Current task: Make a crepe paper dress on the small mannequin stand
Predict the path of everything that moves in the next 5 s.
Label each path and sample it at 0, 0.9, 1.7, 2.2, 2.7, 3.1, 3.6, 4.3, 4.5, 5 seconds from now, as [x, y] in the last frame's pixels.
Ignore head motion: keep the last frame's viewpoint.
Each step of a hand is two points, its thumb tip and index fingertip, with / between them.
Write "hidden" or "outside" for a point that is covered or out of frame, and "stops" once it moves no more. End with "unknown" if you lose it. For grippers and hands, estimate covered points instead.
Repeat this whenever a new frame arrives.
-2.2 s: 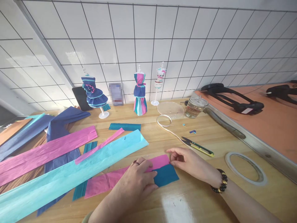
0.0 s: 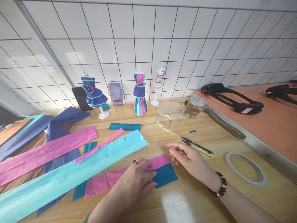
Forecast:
left hand: [155, 182]/[156, 181] [155, 182]/[156, 181] [155, 183]/[155, 182] [155, 182]/[156, 181] [155, 184]/[156, 182] [155, 185]/[156, 181] [156, 185]/[158, 175] [147, 171]/[152, 168] [142, 164]/[147, 163] [126, 154]/[124, 150]
right hand: [170, 151]/[166, 148] [162, 160]/[157, 158] [163, 160]/[160, 160] [162, 159]/[160, 159] [195, 141]/[191, 140] [206, 154]/[197, 150] [205, 152]/[198, 148] [205, 148]/[200, 141] [202, 149]/[198, 141] [208, 148]/[205, 145]

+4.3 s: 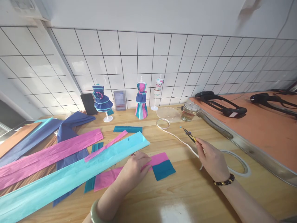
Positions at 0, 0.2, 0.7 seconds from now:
left hand: [150, 165]/[154, 163] [145, 159]/[149, 159] [130, 152]/[129, 149]
right hand: [198, 145]/[195, 139] [196, 146]/[193, 140] [202, 146]/[200, 144]

